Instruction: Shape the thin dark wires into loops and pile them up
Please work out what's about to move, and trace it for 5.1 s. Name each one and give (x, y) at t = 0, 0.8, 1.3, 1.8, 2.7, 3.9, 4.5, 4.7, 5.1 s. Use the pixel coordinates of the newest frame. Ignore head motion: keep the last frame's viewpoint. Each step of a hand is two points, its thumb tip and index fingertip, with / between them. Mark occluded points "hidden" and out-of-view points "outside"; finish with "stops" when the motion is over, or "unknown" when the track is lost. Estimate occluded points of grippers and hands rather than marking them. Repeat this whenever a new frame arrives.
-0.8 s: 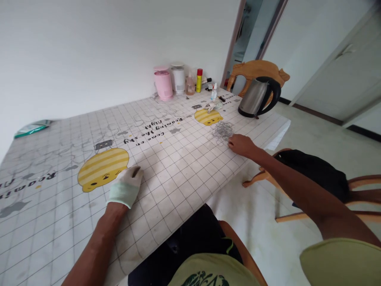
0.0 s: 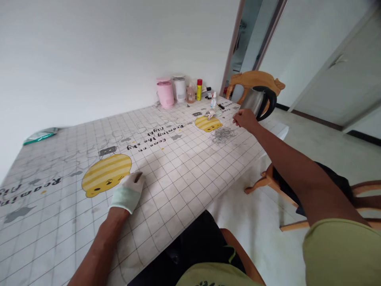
thin dark wire: hidden hidden (234, 123) (133, 169) (125, 176) (130, 173) (127, 171) (127, 171) (125, 174)
left hand: (143, 176)/(142, 173) (144, 176)/(143, 174) (139, 174)/(139, 171) (130, 172)/(133, 168) (117, 177)/(125, 181) (128, 183)/(134, 174) (123, 181)/(128, 172) (123, 181)/(128, 172) (123, 177)/(130, 173)
right hand: (232, 117)/(234, 120) (235, 138)/(237, 141) (236, 123)/(233, 126) (135, 160)/(139, 163) (124, 173)/(128, 172) (132, 171)/(131, 173) (131, 168)/(127, 170) (132, 169)/(128, 172) (129, 173)/(126, 178)

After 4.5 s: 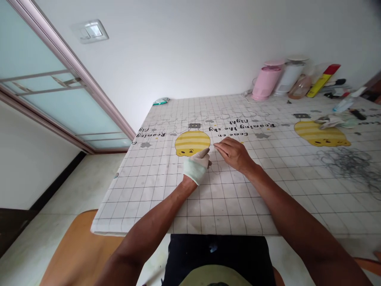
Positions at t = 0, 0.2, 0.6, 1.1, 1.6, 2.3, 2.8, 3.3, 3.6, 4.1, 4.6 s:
thin dark wire: (212, 149) (212, 149) (210, 150) (209, 150) (211, 149) (205, 156) (206, 159) (206, 157) (206, 153) (213, 153) (207, 158)
left hand: (206, 155)/(210, 150) (206, 155)/(210, 150) (207, 152)/(210, 151) (206, 152)/(211, 156) (207, 154)/(213, 154) (202, 150)/(206, 151) (202, 153)/(206, 157) (202, 152)/(207, 156) (201, 146)/(203, 149) (211, 152)/(212, 149) (205, 155)/(203, 163)
right hand: (217, 148)/(212, 148) (218, 149)/(213, 150) (215, 152)/(210, 154) (214, 151)/(209, 153) (217, 148)/(211, 148) (206, 159)/(210, 162) (206, 159)/(213, 166) (209, 158)/(216, 166) (213, 155)/(220, 164) (213, 153)/(216, 161) (208, 160)/(217, 168)

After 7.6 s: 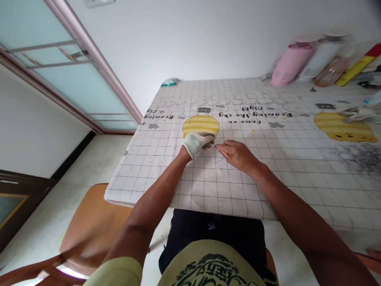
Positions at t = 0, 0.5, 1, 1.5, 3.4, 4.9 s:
thin dark wire: (214, 145) (215, 145) (182, 133) (164, 122) hidden hidden
left hand: (213, 136)/(215, 138) (212, 135)/(214, 136) (162, 154)/(165, 151) (155, 161)/(160, 156) (208, 138)/(205, 135) (235, 146)/(233, 144)
right hand: (220, 149)/(217, 153) (218, 148)/(214, 149) (184, 133)/(185, 136) (166, 122)/(168, 126) unknown

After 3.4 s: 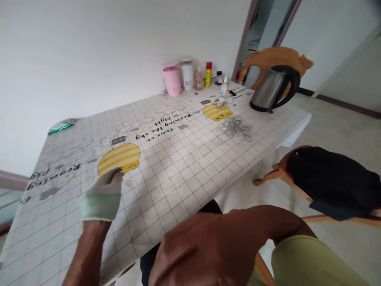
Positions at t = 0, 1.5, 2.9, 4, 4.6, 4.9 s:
thin dark wire: hidden hidden hidden (162, 155) (153, 158) (155, 156)
left hand: (120, 173)/(121, 170) (158, 162)/(159, 159) (159, 162)/(160, 159) (162, 158)/(166, 155) (154, 159)/(157, 163) (154, 158)/(157, 160)

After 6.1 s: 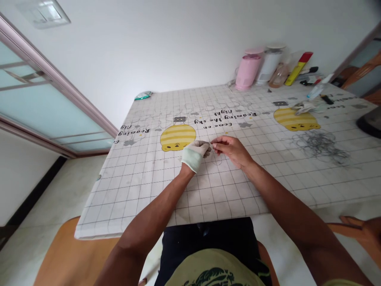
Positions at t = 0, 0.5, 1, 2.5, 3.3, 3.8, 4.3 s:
thin dark wire: (211, 145) (213, 141) (213, 142) (212, 139) (208, 151) (207, 152) (211, 149)
left hand: (209, 145)/(211, 147) (207, 146)/(209, 139) (210, 152)/(214, 146) (207, 144)/(207, 137) (204, 145)/(206, 141) (204, 147)/(207, 145) (206, 147)/(209, 142)
right hand: (213, 145)/(211, 144) (218, 143)/(215, 145) (217, 142)/(216, 148) (221, 136)/(216, 139) (211, 153)/(212, 156) (211, 157)/(214, 162) unknown

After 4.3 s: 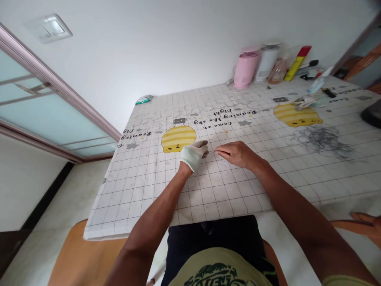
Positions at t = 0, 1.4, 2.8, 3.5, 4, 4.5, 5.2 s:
thin dark wire: (211, 149) (211, 145) (208, 146) (213, 146) (214, 145) (206, 154) (205, 156)
left hand: (206, 147)/(209, 142) (209, 144)/(212, 148) (204, 141)/(207, 148) (211, 150)/(213, 153) (209, 149)/(209, 151) (205, 143)/(208, 144) (205, 145)/(206, 144)

